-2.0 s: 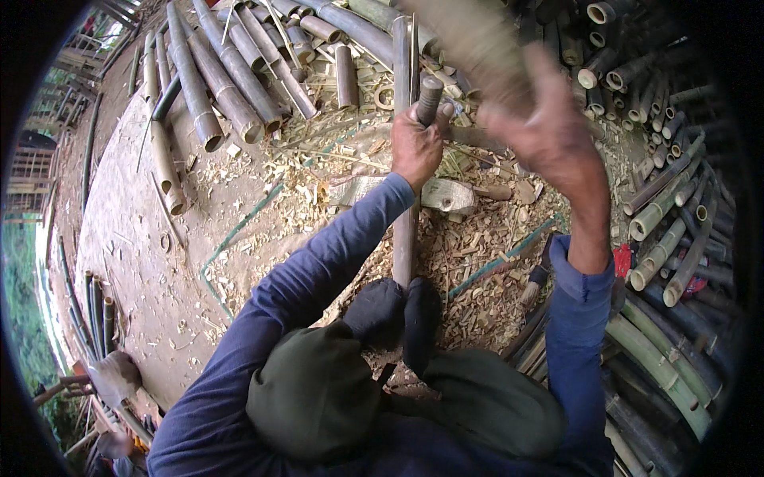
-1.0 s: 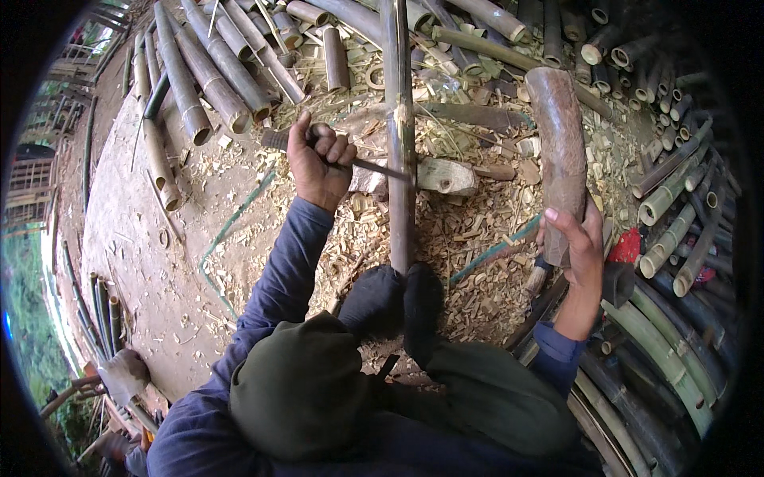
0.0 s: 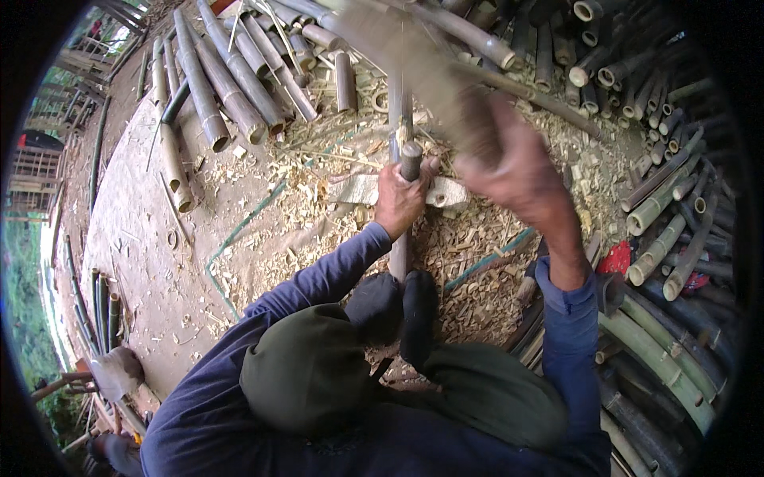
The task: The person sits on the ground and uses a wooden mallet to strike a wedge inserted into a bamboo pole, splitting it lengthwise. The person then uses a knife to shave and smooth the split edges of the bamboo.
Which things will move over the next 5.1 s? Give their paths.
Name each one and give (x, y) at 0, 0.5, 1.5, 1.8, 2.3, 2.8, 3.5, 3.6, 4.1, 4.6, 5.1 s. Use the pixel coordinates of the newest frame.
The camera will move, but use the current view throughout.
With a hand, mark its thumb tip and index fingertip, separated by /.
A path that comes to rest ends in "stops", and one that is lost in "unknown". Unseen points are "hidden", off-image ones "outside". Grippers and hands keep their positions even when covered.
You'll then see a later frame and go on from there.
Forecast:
thick wooden mallet: (424, 78) (414, 127) (509, 193) (517, 110) (511, 157) (488, 228) stops
metal chisel wedge: (409, 173) (409, 182) (358, 208) (392, 201) (354, 214) (357, 209) (310, 232) (307, 233) (327, 216) stops
split bamboo pole: (401, 161) (401, 161) (401, 161) (401, 161) (401, 161) (404, 155) (403, 187) (400, 190) stops
left hand: (435, 163)/(428, 178) (431, 177)/(431, 184) (350, 176)/(358, 190) (419, 191)/(416, 205) (347, 184)/(349, 199) (346, 180)/(349, 195) (338, 233)/(326, 228) (338, 235)/(323, 228) (406, 294)/(407, 281) (423, 293)/(409, 286) (402, 295)/(404, 288)
right hand: (458, 179)/(462, 127) (453, 194)/(464, 148) (502, 230)/(509, 210) (495, 199)/(507, 152) (501, 208)/(520, 177) (402, 269)/(416, 265) (392, 307)/(406, 303) (389, 313)/(404, 313) (387, 324)/(393, 326) (410, 330)/(418, 334) (387, 328)/(396, 333)

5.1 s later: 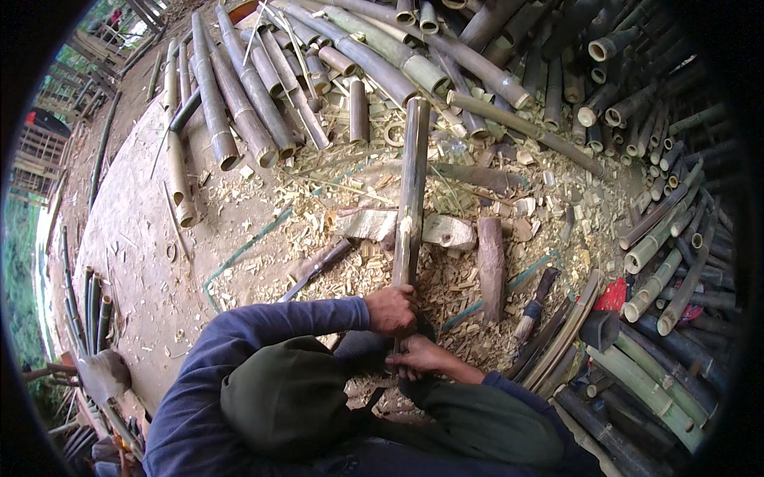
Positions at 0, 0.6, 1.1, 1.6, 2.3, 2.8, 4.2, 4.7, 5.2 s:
thin bamboo strip: hidden hidden (410, 231) (415, 235) (415, 237) (415, 243) (244, 45) stops
left hand: (402, 330)/(404, 323) (424, 101)/(420, 112) (408, 151)/(408, 181) (389, 313)/(427, 290) (411, 310)/(424, 301) (413, 318)/(419, 308) (282, 132)/(279, 116) (331, 258)/(325, 249) (338, 263)/(331, 243)
right hand: (386, 361)/(394, 366) (385, 361)/(395, 367) (385, 358)/(403, 357) (405, 366)/(414, 374) (401, 356)/(410, 369) (407, 358)/(417, 374) (433, 325)/(439, 322) (479, 279)/(497, 271) (484, 287)/(511, 271)

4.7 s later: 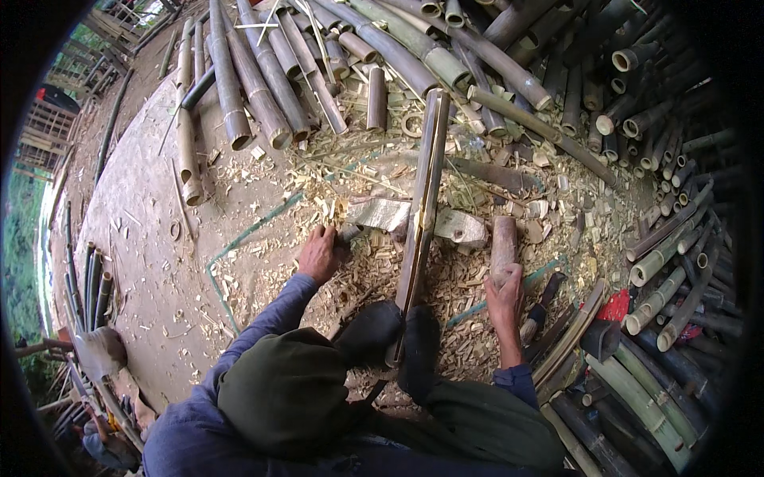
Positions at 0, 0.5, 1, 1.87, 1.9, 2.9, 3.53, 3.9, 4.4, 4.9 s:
thick wooden mallet: (504, 262) (505, 262) (503, 267) (520, 254) (522, 251) (451, 162) (576, 167) (574, 161) (606, 147) (603, 214)
metal chisel wedge: (328, 244) (325, 250) (333, 189) (381, 179) (381, 181) (429, 200) (402, 180) (426, 197) (476, 192) (504, 193)
left hand: (338, 245)/(333, 236) (345, 251)/(339, 230) (318, 154)/(323, 157) (368, 139)/(383, 149) (368, 140)/(382, 151) (454, 196)/(457, 187) (406, 155)/(406, 173) (439, 182)/(432, 202) (444, 187)/(444, 176) (503, 212)/(500, 202)
right hand: (487, 277)/(506, 270) (490, 285)/(519, 271) (403, 279)/(429, 261) (513, 274)/(523, 247) (517, 274)/(526, 245) (497, 216)/(475, 107) (572, 227)/(600, 150) (545, 249)/(610, 140) (568, 252)/(634, 139) (587, 257)/(616, 201)

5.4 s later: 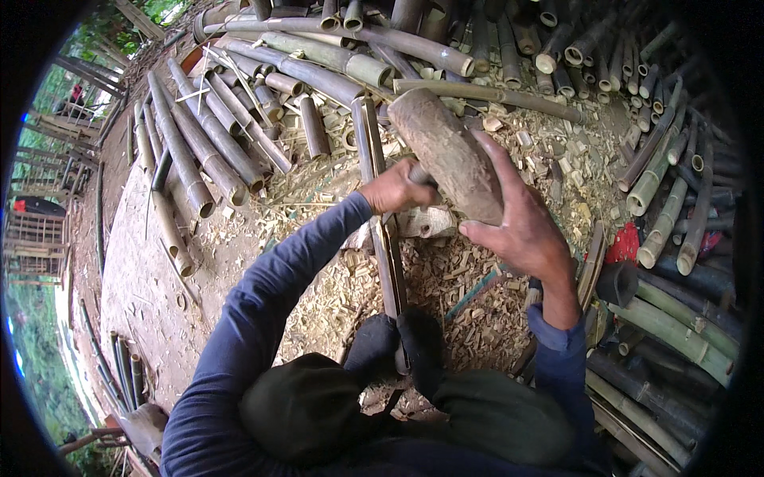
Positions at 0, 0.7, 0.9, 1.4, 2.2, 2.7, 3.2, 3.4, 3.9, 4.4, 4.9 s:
thick wooden mallet: (451, 159) (529, 160) (567, 124) (528, 101) (507, 163) (505, 171) (499, 172) (500, 169) (410, 146) (392, 153) (431, 153)
metal chisel wedge: (412, 182) (416, 175) (409, 182) (410, 184) (406, 159) (399, 158) (404, 168) (409, 170) (400, 178) (403, 189) (428, 262)
left hand: (444, 203)/(443, 194) (445, 179)/(438, 172) (437, 186)/(430, 170) (426, 201)/(430, 183) (442, 163)/(439, 153) (430, 155)/(421, 161) (436, 167)/(430, 171) (441, 171)/(439, 169) (427, 182)/(429, 170) (424, 193)/(425, 178) (416, 282)/(418, 272)
right hand: (469, 217)/(486, 134) (522, 212)/(553, 136) (548, 182)/(581, 107) (486, 169)/(532, 74) (500, 208)/(530, 135) (498, 214)/(528, 145) (493, 215)/(520, 144) (494, 219)/(521, 145) (440, 207)/(444, 118) (423, 217)/(413, 119) (435, 210)/(449, 116)

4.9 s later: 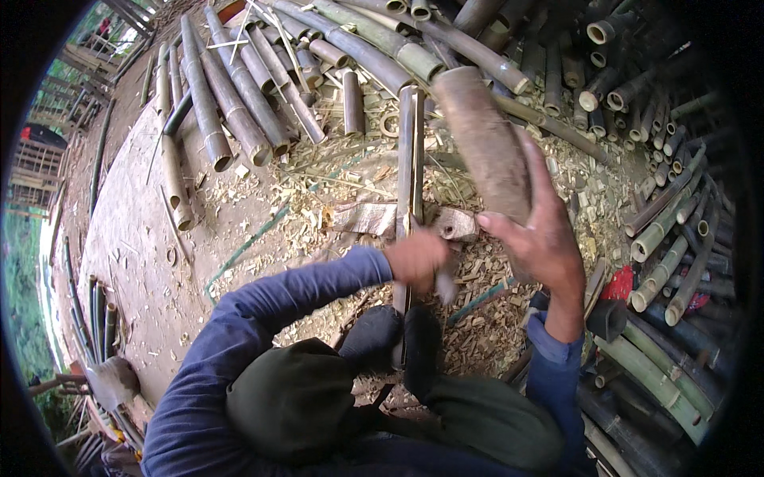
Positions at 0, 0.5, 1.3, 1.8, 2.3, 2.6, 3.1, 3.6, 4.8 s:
thick wooden mallet: (492, 161) (474, 134) (437, 85) (379, 155) (390, 240) (513, 235) (500, 266) (489, 250) (489, 250)
metal chisel wedge: (434, 262) (374, 155) (400, 175) (407, 195) (413, 213) (425, 292) (488, 278) (509, 274) (509, 274)
curved knife with wooden handle: (538, 302) (538, 302) (538, 302) (538, 302) (538, 302) (538, 302) (538, 302) (542, 294) (427, 280)
left hand: (430, 281)/(435, 271) (393, 133)/(393, 140) (423, 162)/(419, 175) (428, 174)/(426, 173) (417, 227)/(434, 206) (432, 316)/(449, 294) (467, 303)/(510, 287) (411, 260)/(400, 253) (411, 278)/(399, 270)

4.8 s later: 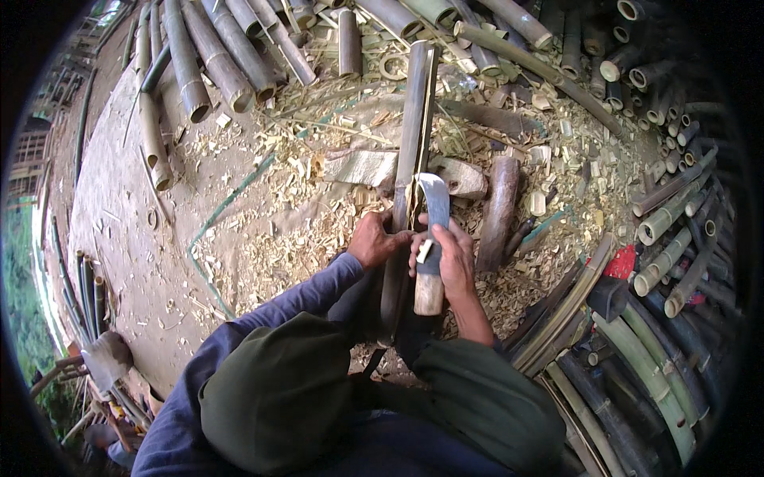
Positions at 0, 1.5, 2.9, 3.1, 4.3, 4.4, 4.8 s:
curved knife with wooden handle: (431, 242) (443, 240) (436, 171) (445, 119) (439, 247) (435, 240) (457, 158)
left hand: (411, 236)/(398, 226) (415, 235)/(407, 206) (415, 234)/(395, 211) stops
right hand: (438, 224)/(422, 219) (440, 237)/(435, 216) (432, 142)/(435, 139) (445, 92)/(441, 91) (441, 227)/(431, 216) (438, 219)/(429, 212) (461, 131)/(453, 125)

